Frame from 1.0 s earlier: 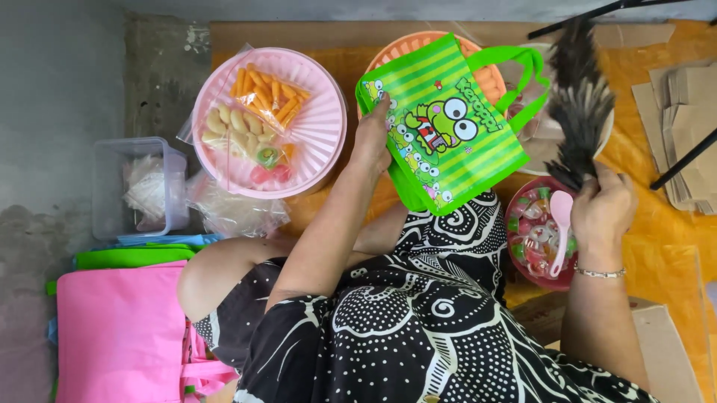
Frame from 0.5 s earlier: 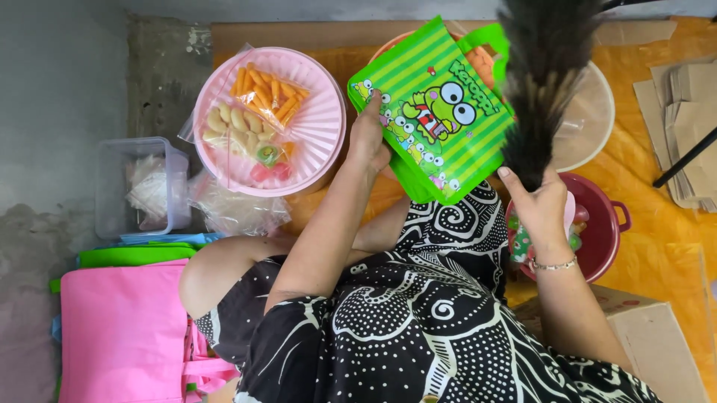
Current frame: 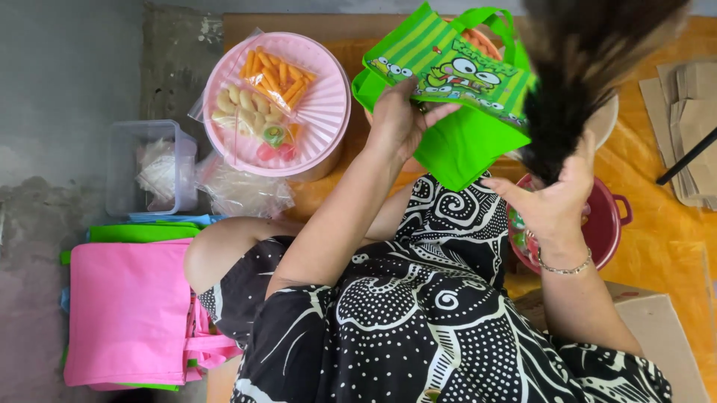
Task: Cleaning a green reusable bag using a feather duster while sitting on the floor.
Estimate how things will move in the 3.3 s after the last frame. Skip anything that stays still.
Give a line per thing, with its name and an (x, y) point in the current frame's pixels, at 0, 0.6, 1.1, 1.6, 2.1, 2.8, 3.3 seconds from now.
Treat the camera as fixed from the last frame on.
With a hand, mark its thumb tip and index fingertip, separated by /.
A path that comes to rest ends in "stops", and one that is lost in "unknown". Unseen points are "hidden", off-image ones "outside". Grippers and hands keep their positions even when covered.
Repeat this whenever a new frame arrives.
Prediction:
green reusable bag with frog print: (446, 95) (522, 146) (477, 112) (480, 72) (453, 83) (441, 90) (440, 86)
dark feather duster: (566, 101) (608, 81) (646, 64) (603, 87) (558, 95) (501, 61) (512, 62)
left hand: (414, 76)/(427, 73) (419, 124)/(404, 79) (385, 102)/(405, 94) (483, 102)/(472, 63) (421, 121)/(388, 98) (405, 128)/(377, 95) (409, 125)/(378, 95)
right hand: (485, 180)/(544, 121) (649, 78)/(649, 97) (614, 71)/(634, 47) (603, 140)/(587, 150) (579, 146)/(577, 124) (552, 112)/(535, 93) (548, 118)/(540, 97)

